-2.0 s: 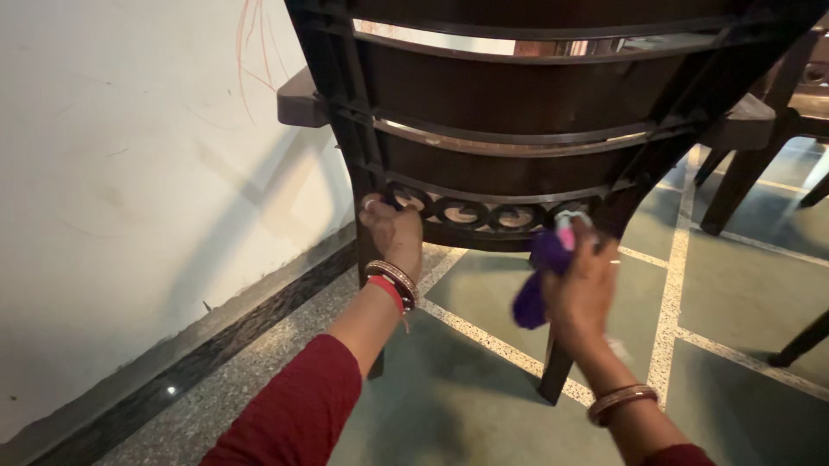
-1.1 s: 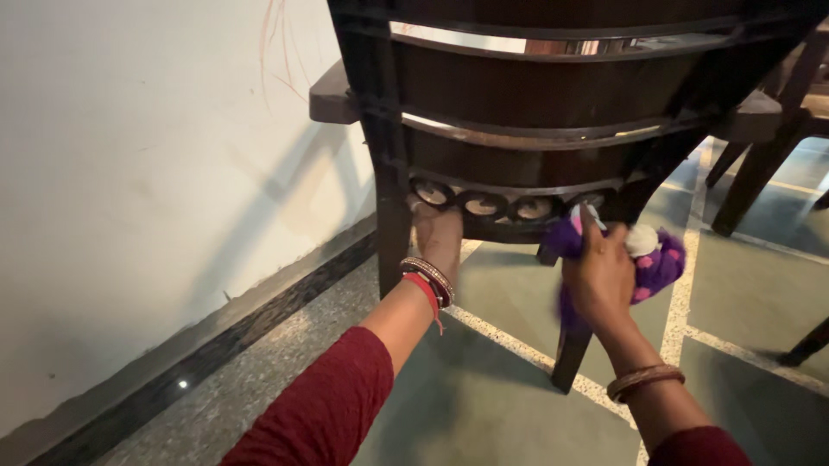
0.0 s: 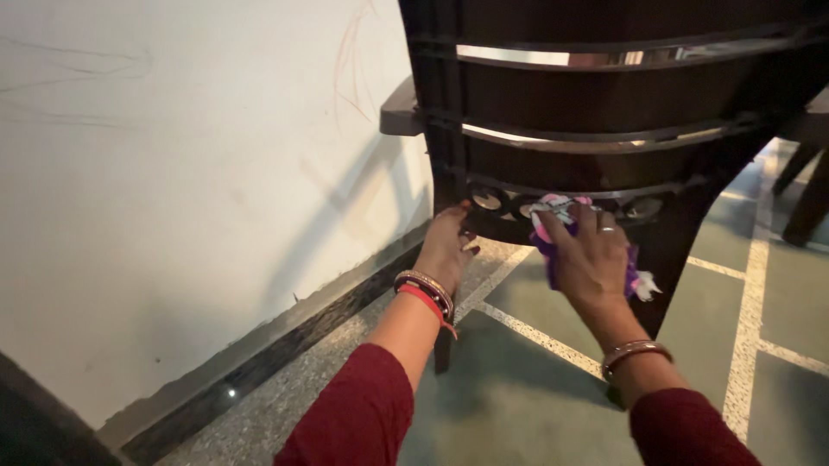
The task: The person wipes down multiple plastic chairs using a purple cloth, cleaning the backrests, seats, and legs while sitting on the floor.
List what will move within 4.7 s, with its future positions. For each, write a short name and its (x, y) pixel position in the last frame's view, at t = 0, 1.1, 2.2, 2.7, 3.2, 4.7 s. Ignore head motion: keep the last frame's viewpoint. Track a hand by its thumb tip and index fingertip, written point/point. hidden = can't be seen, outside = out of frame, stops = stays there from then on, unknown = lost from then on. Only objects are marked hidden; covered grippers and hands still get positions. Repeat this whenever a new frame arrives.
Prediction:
purple cloth with pink spots: (554, 233) (483, 229) (485, 245) (495, 240) (488, 243) (668, 265)
left hand: (463, 207)/(470, 204) (470, 169)/(443, 165) (456, 176)/(447, 169) (461, 162)/(438, 168) (449, 158)/(439, 171) (637, 206)/(605, 162)
right hand: (560, 239)/(542, 209) (488, 235)/(483, 196) (498, 243)/(495, 204) (502, 248)/(510, 195) (492, 242)/(501, 196) (682, 266)/(699, 222)

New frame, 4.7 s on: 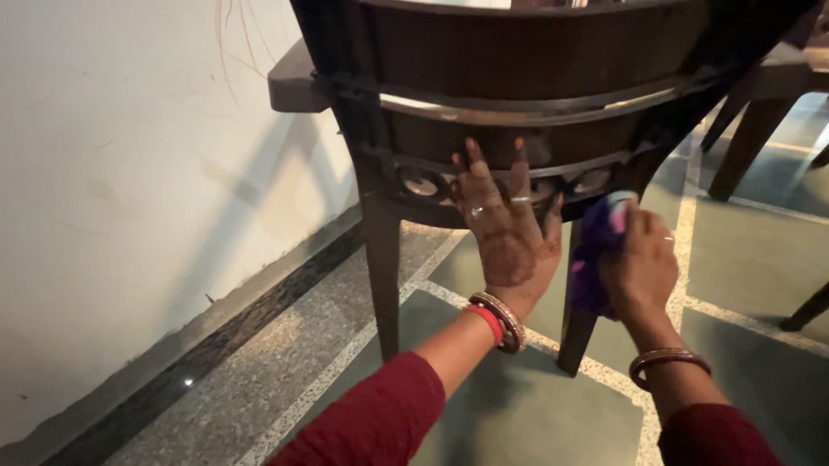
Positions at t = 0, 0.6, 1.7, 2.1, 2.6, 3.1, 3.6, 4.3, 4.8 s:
purple cloth with pink spots: (598, 249) (607, 259) (605, 287) (604, 299) (745, 195) (637, 260) (609, 266) (528, 341) (560, 208)
dark brown plastic armchair: (512, 136) (506, 120) (609, 124) (589, 151) (590, 147) (586, 150) (592, 147) (566, 171) (537, 159)
left hand: (560, 194)/(518, 146) (526, 191)/(461, 124) (645, 190)/(617, 153) (614, 218)/(568, 184) (634, 222)/(529, 189) (627, 213)/(534, 195) (638, 209)/(523, 164) (537, 170)/(438, 174) (513, 183)/(425, 178)
right hand: (612, 249)/(629, 201) (620, 228)/(629, 200) (598, 238)/(627, 186) (595, 288)/(605, 257) (722, 198)/(803, 165) (650, 210)/(654, 186) (639, 209)/(615, 199) (531, 250)/(525, 249) (500, 237)/(510, 181)

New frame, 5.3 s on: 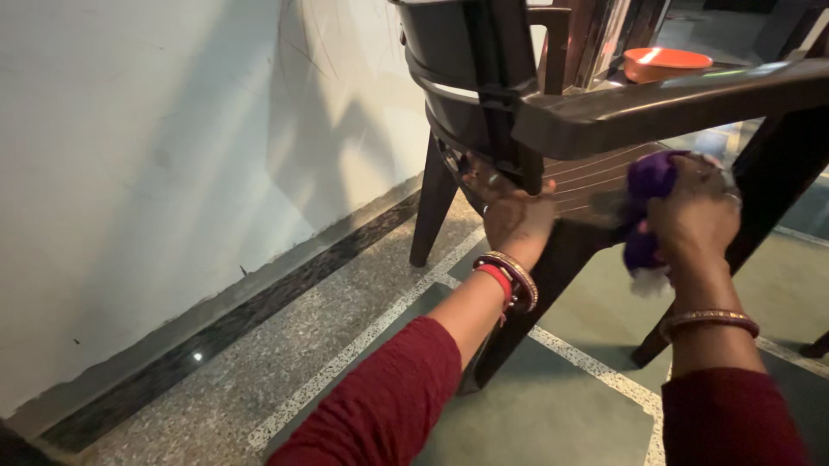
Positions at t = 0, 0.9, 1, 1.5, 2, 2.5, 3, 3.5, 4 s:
purple cloth with pink spots: (650, 207) (646, 199) (666, 187) outside (781, 268) (634, 194) (639, 236) (639, 350) (616, 300)
dark brown plastic armchair: (583, 168) (593, 176) (582, 170) (602, 166) (565, 161) (525, 143) (525, 145) (529, 157) (540, 187)
left hand: (551, 183)/(465, 154) (518, 162)/(487, 157) (518, 158)/(451, 153) (547, 183)/(476, 195) (515, 169)/(438, 167) (628, 154)/(567, 138) (638, 191)/(572, 160) (616, 249)/(556, 246) (588, 298)/(585, 295)
right hand: (648, 205)/(672, 158) (663, 210)/(674, 144) (699, 204)/(716, 134) outside (793, 248)/(768, 202) (657, 182)/(668, 142) (622, 267)/(622, 229) (659, 352)/(662, 317) (591, 321)/(615, 295)

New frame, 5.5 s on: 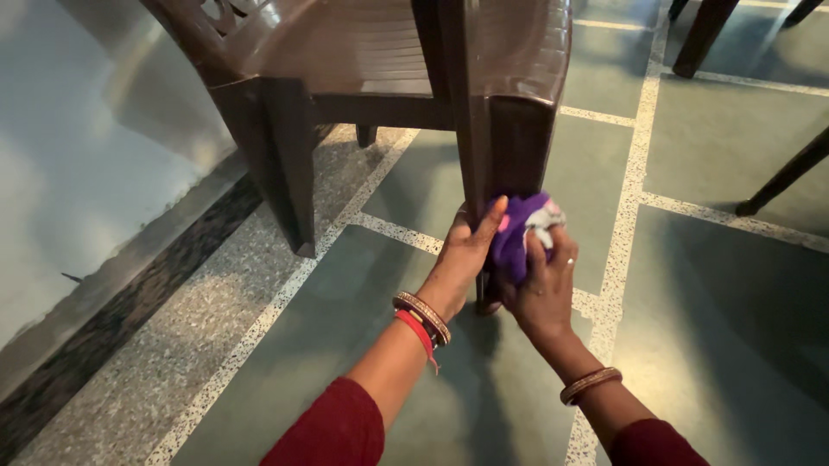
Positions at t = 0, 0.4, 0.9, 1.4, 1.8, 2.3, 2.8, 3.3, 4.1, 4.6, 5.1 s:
purple cloth with pink spots: (525, 233) (549, 245) (569, 231) (519, 262) (533, 131) (483, 93) (612, 29) (528, 24) (569, 2) (421, 56) (485, 17)
dark brown plastic armchair: (402, 71) (371, 60) (374, 60) (481, 55) outside outside outside outside (485, 10) outside (477, 20)
left hand: (502, 202)/(503, 201) (479, 135)/(400, 160) (526, 103)/(424, 93) (436, 110)/(425, 101) (394, 84)/(320, 80) (402, 116)/(366, 126) outside (356, 86)/(394, 91) (371, 59)/(379, 55) (391, 93)/(387, 68) (396, 77)/(367, 33)
right hand: (503, 273)/(528, 232) (564, 227)/(605, 174) (586, 185)/(571, 203) (531, 228)/(518, 201) (550, 135)/(606, 29) (478, 148)/(489, 51) (573, 65)/(622, 3) (468, 60)/(473, 19) outside (376, 39)/(381, 45) outside

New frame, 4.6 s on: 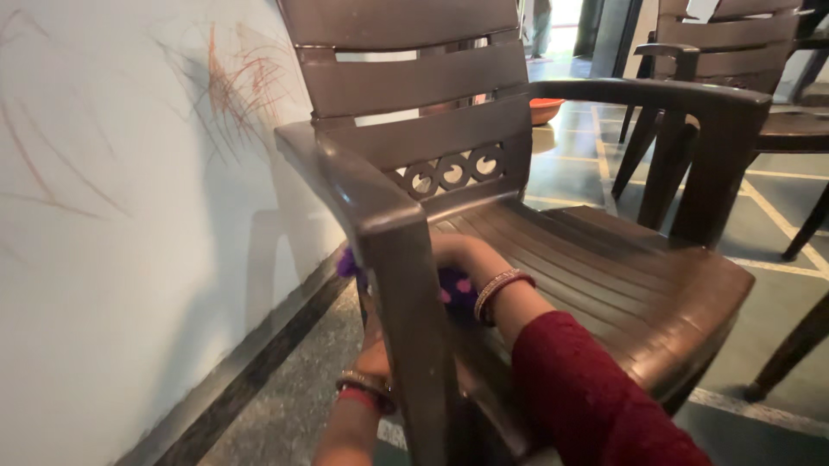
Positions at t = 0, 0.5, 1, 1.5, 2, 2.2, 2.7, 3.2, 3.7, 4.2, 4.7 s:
purple cloth with pink spots: (451, 287) (517, 272) (535, 246) (485, 445) outside outside outside outside (271, 460) outside outside
dark brown plastic armchair: (518, 239) (500, 258) (523, 277) (554, 336) outside stops
left hand: (418, 310)/(411, 284) (419, 292)/(394, 256) (389, 325)/(350, 307) (370, 324)/(353, 294) outside/(110, 397) outside outside outside outside outside outside
right hand: (406, 267)/(408, 268) (502, 243)/(527, 232) (538, 214)/(541, 176) (469, 363)/(455, 304) outside outside outside outside outside outside outside

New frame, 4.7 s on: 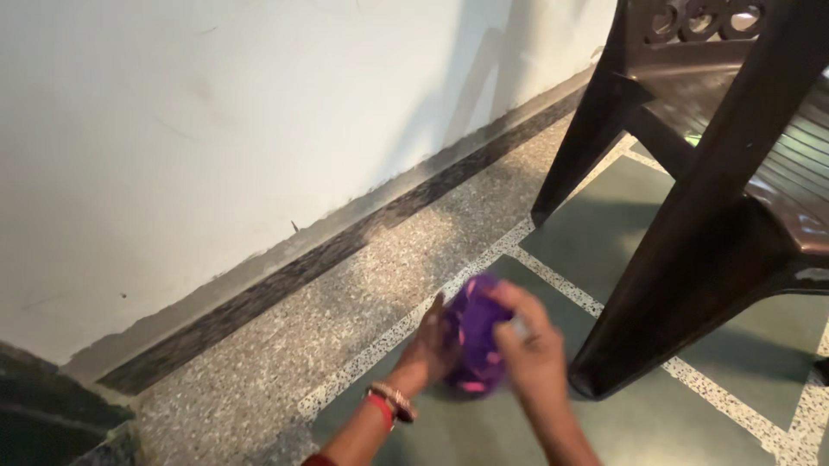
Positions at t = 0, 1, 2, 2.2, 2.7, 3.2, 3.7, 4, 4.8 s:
purple cloth with pink spots: (475, 334) outside outside (766, 122) outside (820, 99) (739, 93) (754, 81) outside
dark brown plastic armchair: (745, 155) outside outside outside outside outside outside outside outside
left hand: (473, 351)/(436, 304) (770, 85)/(693, 80) (737, 109)/(730, 135) (742, 101)/(740, 125) (744, 105)/(734, 130) (733, 104)/(727, 132) (725, 113)/(725, 142) (724, 106)/(721, 125) (689, 148)/(670, 111)
right hand: (498, 328)/(498, 294) outside outside/(815, 157) (729, 134)/(714, 101) outside (823, 90)/outside (732, 97)/(754, 71) (760, 82)/(735, 31) outside

